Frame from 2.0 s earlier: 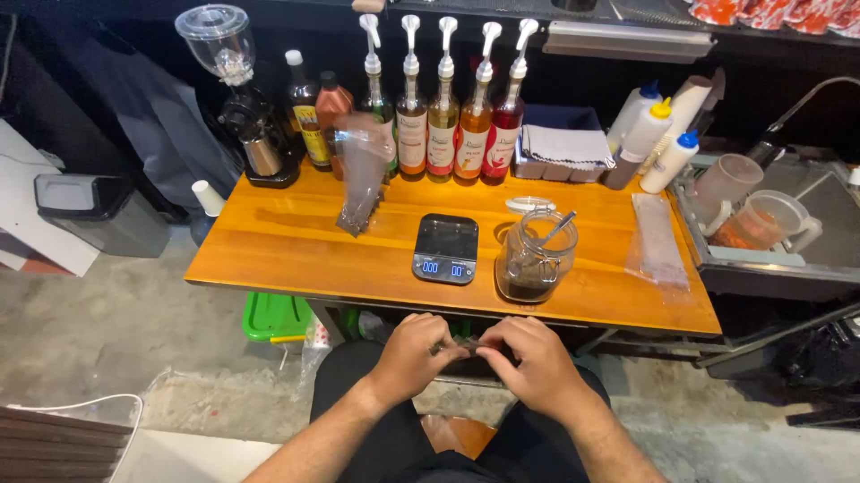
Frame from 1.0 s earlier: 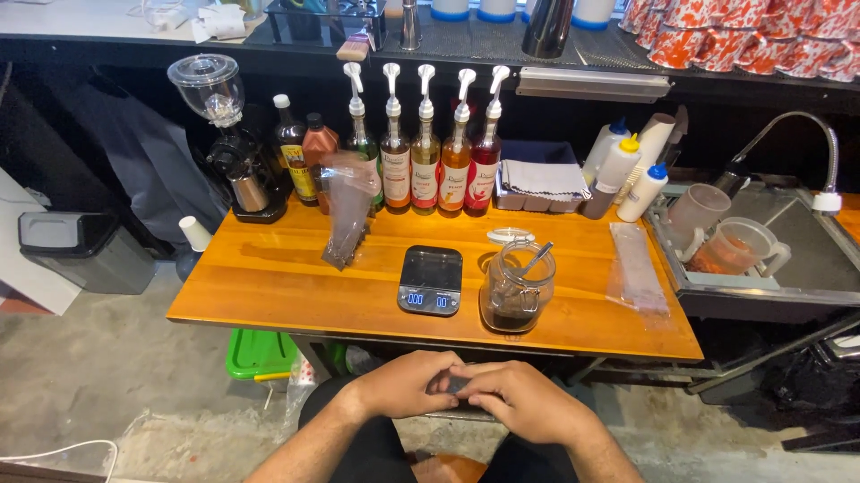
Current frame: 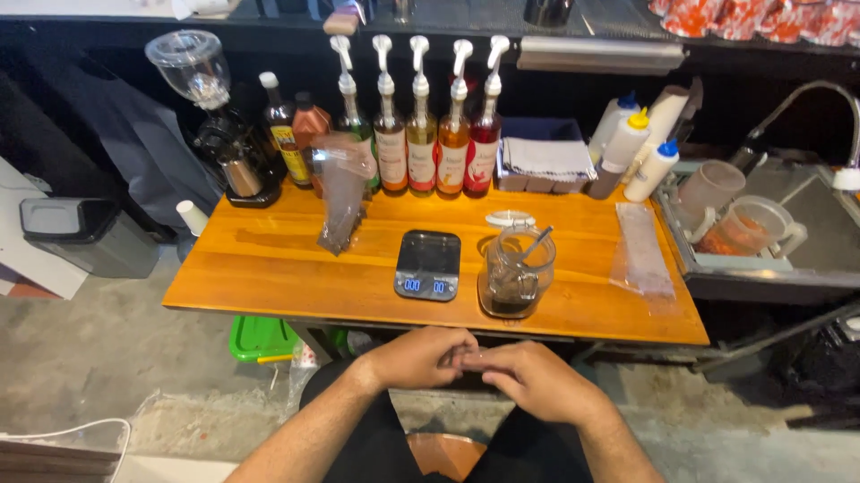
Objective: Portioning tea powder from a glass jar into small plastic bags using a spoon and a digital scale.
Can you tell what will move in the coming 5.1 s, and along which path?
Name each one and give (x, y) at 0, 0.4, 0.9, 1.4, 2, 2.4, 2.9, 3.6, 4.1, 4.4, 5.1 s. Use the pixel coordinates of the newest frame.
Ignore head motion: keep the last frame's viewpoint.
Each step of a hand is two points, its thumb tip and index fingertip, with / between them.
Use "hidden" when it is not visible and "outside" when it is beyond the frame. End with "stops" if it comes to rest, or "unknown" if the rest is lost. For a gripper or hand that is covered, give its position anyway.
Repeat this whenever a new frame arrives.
long metal spoon: (527, 251) (527, 251) (532, 251) (525, 251) (559, 253) (574, 250) (579, 236) (511, 251) (540, 260) (534, 263) (571, 255)
small clear plastic bag: (466, 361) (465, 354) (450, 312) (441, 310) (437, 295) (448, 272) (451, 271) (445, 273) (385, 275) (430, 267) (453, 269)
left hand: (458, 370)/(472, 365) (454, 363)/(472, 340) (443, 332)/(454, 300) (439, 328)/(449, 297) (434, 317)/(443, 284) (442, 290)/(455, 257) (448, 288)/(458, 254) (454, 290)/(462, 256) (395, 252)/(376, 228) (434, 280)/(435, 246) (450, 282)/(461, 246)
right hand: (481, 378)/(456, 361) (488, 371)/(467, 348) (545, 238)/(549, 228) (536, 231)/(533, 237) (587, 232)/(573, 236) (617, 242)/(606, 241) (630, 224)/(616, 225) (554, 227)/(542, 236) (549, 241)/(545, 248) (541, 244)/(534, 254) (617, 245)/(605, 247)

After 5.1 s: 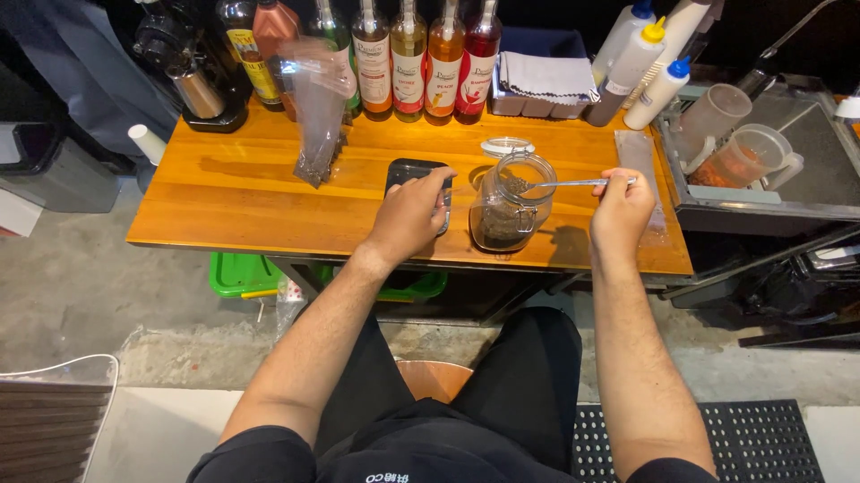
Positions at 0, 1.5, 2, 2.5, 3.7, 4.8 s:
long metal spoon: (567, 184) (575, 169) (537, 189) (574, 177) (533, 183) (518, 175)
small clear plastic bag: (442, 199) (295, 167) (386, 209) (426, 199) (439, 207) (410, 203)
left hand: (439, 213)/(452, 173) (306, 154)/(290, 134) (406, 203)/(401, 155) (427, 215)/(437, 179) (444, 223)/(452, 182) (379, 167)/(422, 152)
right hand: (618, 173)/(604, 175) (617, 142)/(602, 153) (547, 169)/(537, 176) (622, 161)/(608, 163) (579, 158)/(562, 164) (432, 265)/(455, 204)

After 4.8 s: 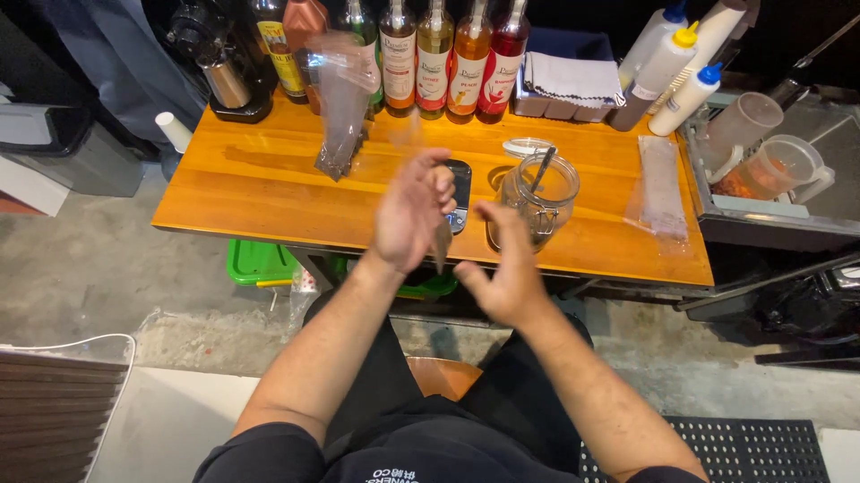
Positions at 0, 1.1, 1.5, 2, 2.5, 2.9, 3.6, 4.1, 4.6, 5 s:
small clear plastic bag: (433, 201) (435, 157) (421, 165) (418, 165) (418, 164) (418, 164) (422, 166) (329, 147) (338, 133) hidden
left hand: (404, 164)/(448, 151) (430, 132)/(432, 139) (380, 130)/(366, 128) (387, 144)/(381, 146) (391, 151)/(375, 147) (391, 145)/(381, 155) (409, 148)/(410, 149) (313, 126)/(322, 126) (303, 122)/(296, 111) (360, 203)/(362, 196)
right hand: (453, 264)/(478, 204) (465, 346)/(459, 343) (467, 347)/(465, 346) (466, 350)/(464, 349) (474, 354)/(459, 337) (465, 356)/(462, 349) (460, 355)/(464, 357) (459, 351)/(464, 358) (461, 349)/(464, 355) (530, 307)/(525, 301)

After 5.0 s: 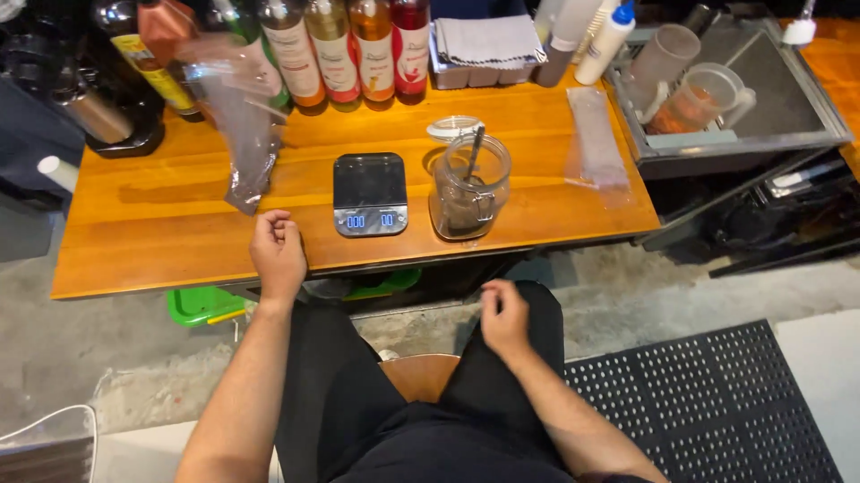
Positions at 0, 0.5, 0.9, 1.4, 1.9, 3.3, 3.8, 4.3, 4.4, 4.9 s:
small clear plastic bag: hidden (586, 154) (591, 157) (484, 277) (394, 345) (395, 341) (380, 336) (361, 354) (355, 357) (377, 422)
left hand: (288, 225)/(288, 217) (291, 226)/(293, 221) (293, 229)/(296, 225) (343, 274)/(345, 267) (389, 339)/(398, 342) (379, 351)/(384, 321) (344, 343)/(343, 346) (320, 355)/(328, 358) (313, 357)/(322, 358) (377, 416)/(382, 390)
right hand: (491, 291)/(486, 287) (583, 189)/(583, 172) (589, 177)/(592, 177) (496, 286)/(482, 286) (406, 336)/(399, 335) (430, 351)/(422, 353) (426, 345)/(402, 319) (407, 352)/(379, 348) (407, 358)/(375, 349) (392, 401)/(359, 395)

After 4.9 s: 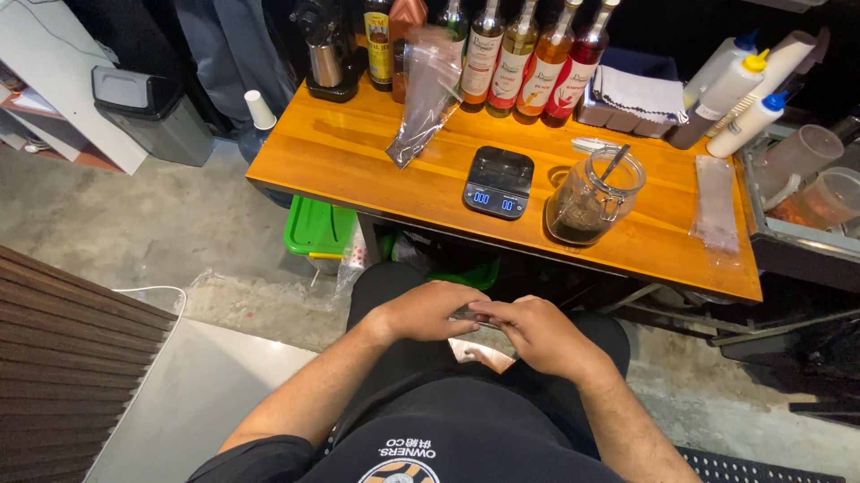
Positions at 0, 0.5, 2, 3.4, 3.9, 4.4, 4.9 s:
long metal spoon: (606, 173) (606, 173) (606, 173) (608, 178) (603, 183) (612, 182) (648, 179)
small clear plastic bag: (478, 335) (489, 343) (501, 339) (508, 238) (518, 225) (525, 220) (537, 207)
left hand: (481, 329)/(488, 314) (501, 337)/(519, 312) (500, 344)/(495, 326) (505, 257)/(504, 239) (517, 247)/(516, 229) (524, 240)/(522, 221) (533, 228)/(531, 210)
right hand: (497, 323)/(471, 309) (505, 336)/(478, 326) (512, 333)/(495, 333) (617, 165)/(617, 166) (610, 171)/(603, 177) (613, 161)/(608, 179) (694, 160)/(677, 163)

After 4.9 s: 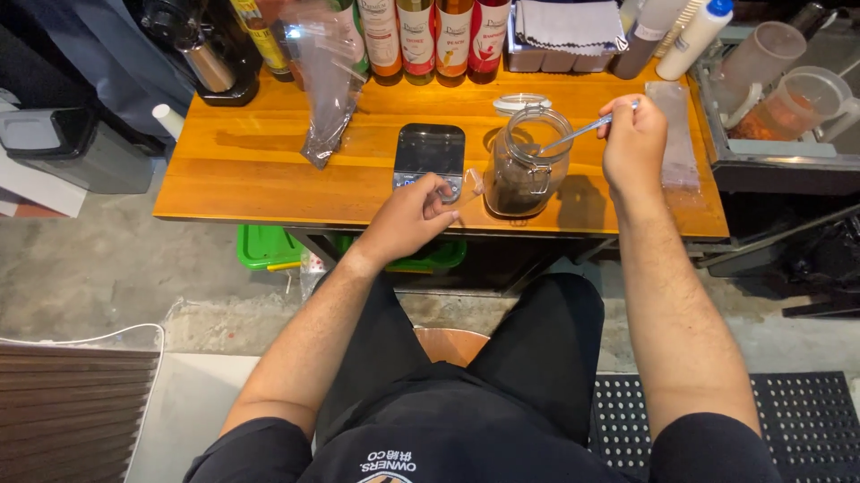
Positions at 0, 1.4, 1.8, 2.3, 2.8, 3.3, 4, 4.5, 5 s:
long metal spoon: (575, 134) (549, 143) (572, 110) (534, 154) (569, 141) (602, 117) (505, 150) (553, 134) (548, 146)
small clear plastic bag: (453, 196) (460, 179) (457, 186) (416, 189) (453, 178) (459, 178) (458, 179) (421, 185) (426, 178)
left hand: (452, 220)/(447, 199) (474, 194)/(467, 168) (475, 198)/(472, 176) (427, 155)/(429, 147) (470, 190)/(464, 168) (469, 193)/(466, 168) (478, 193)/(470, 166) (444, 163)/(444, 141) (451, 167)/(448, 148)
right hand: (619, 104)/(602, 111) (604, 115)/(584, 123) (658, 76)/(628, 88) (539, 138)/(536, 151) (616, 117)/(599, 120) (663, 99)/(644, 103) (561, 111)/(543, 121) (583, 100)/(573, 115) (573, 113)/(558, 127)

